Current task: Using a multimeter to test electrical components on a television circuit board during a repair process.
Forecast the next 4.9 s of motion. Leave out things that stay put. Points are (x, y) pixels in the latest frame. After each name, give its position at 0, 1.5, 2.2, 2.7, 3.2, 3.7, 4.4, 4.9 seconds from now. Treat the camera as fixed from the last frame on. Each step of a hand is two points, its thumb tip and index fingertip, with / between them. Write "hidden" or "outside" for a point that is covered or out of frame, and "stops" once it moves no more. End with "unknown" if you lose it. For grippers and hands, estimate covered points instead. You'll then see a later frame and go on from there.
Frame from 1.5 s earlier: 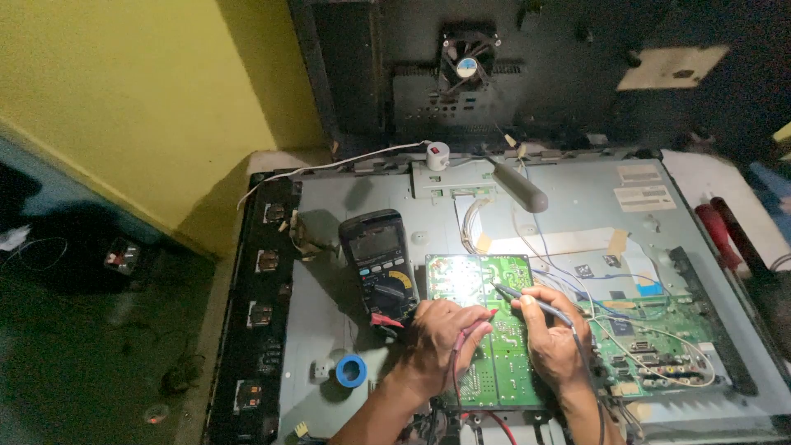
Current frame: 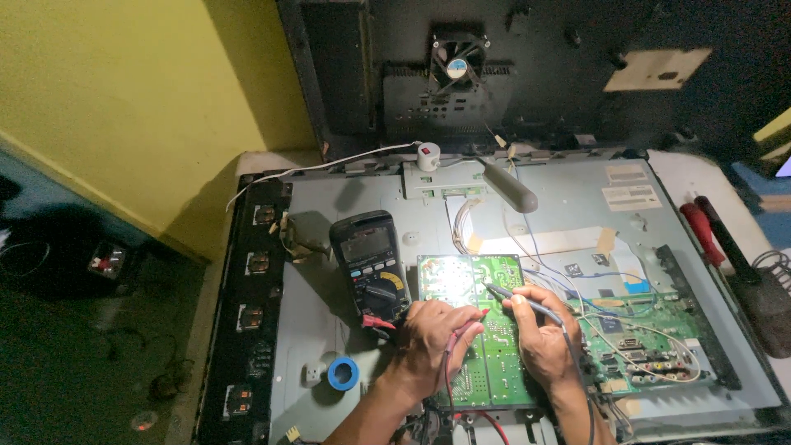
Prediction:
red multimeter probe: (462, 329) (470, 340) (474, 339) stops
black multimeter probe: (519, 300) (521, 302) (520, 301) (520, 301) (519, 300) (521, 301) (570, 348) (556, 350)
left hand: (480, 326)/(479, 321) (489, 341)/(493, 325) stops
right hand: (516, 300)/(512, 293) (518, 298)/(513, 295) (517, 299)/(512, 292) (518, 301)/(513, 294) (519, 298)/(513, 293) (517, 299)/(513, 292) (568, 348)/(568, 346) (549, 346)/(543, 340)

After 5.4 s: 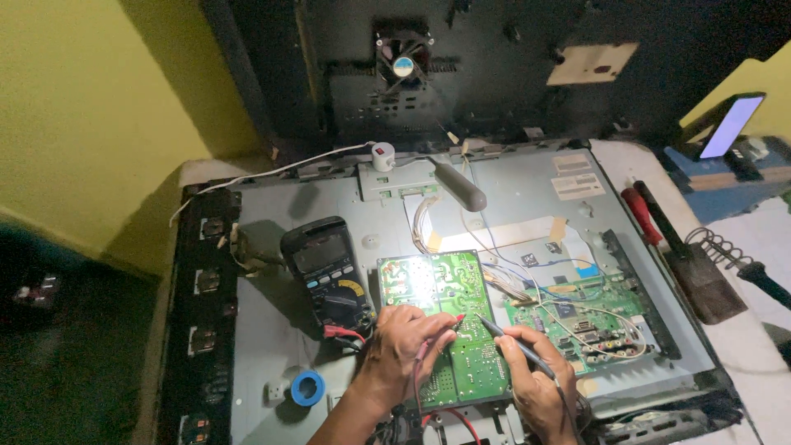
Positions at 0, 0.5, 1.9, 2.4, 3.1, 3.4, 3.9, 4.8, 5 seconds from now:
red multimeter probe: (436, 336) (401, 341) (362, 354) (372, 361) (379, 362) (381, 367) (387, 392) (386, 382) (363, 379)
black multimeter probe: (512, 342) (514, 343) (516, 347) (513, 345) (512, 346) (520, 348) (535, 356) (557, 367) (578, 383)
left hand: (452, 335)/(454, 323) (412, 343)/(418, 325) (371, 351)/(377, 328) (387, 353)/(388, 338) (395, 354)/(397, 341) (395, 363)/(396, 355) (404, 387)/(404, 379) (400, 378)/(396, 370) (376, 377)/(379, 360)
right hand: (506, 339)/(501, 337) (505, 340)/(500, 337) (504, 342)/(500, 338) (503, 343)/(501, 337) (505, 342)/(501, 336) (514, 344)/(513, 336) (520, 345)/(518, 335) (538, 347)/(533, 346) (568, 361)/(554, 344)

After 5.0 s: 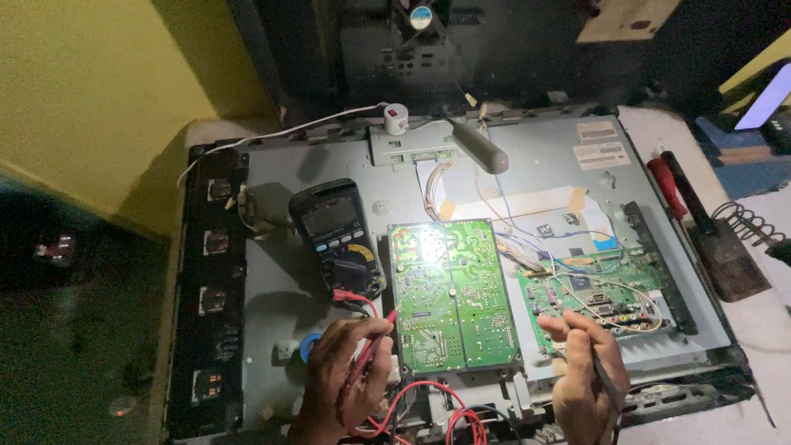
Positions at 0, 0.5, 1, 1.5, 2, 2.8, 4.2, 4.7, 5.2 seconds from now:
red multimeter probe: (372, 344) (388, 365) (382, 349) (376, 333) (370, 333) (378, 335) stops
black multimeter probe: (591, 356) (551, 378) (563, 370) (545, 354) (547, 347) (559, 348) (562, 352) (496, 355) (457, 355)
green power supply circuit board: (454, 295) (452, 295) (459, 281) (453, 265) stops
left hand: (385, 343)/(388, 326) (407, 370)/(406, 351) (412, 353)/(403, 348) (404, 333)/(396, 316) (383, 323)/(389, 303) (394, 325)/(400, 313) stops
right hand: (581, 334)/(567, 316) (509, 363)/(518, 353) (517, 350)/(530, 350) (508, 333)/(516, 324) (531, 327)/(523, 310) (547, 332)/(527, 306) (550, 338)/(529, 312) (481, 351)/(479, 341) (454, 362)/(448, 344)

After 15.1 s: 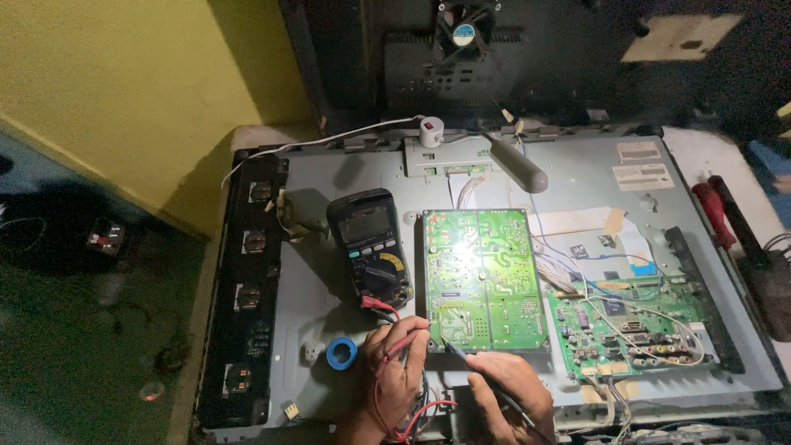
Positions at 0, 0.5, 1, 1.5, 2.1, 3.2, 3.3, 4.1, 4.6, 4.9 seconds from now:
black multimeter probe: (477, 370) (485, 366) (485, 365) (484, 365) (485, 365) (486, 373) (485, 373) (486, 374) (498, 375) (498, 375)
right hand: (474, 374)/(468, 356) (481, 371)/(478, 352) (481, 368)/(478, 352) (481, 369)/(477, 351) (480, 369)/(476, 351) (483, 376)/(476, 362) (483, 376)/(476, 361) (482, 376)/(476, 363) (498, 377)/(489, 369) (498, 377)/(489, 369)

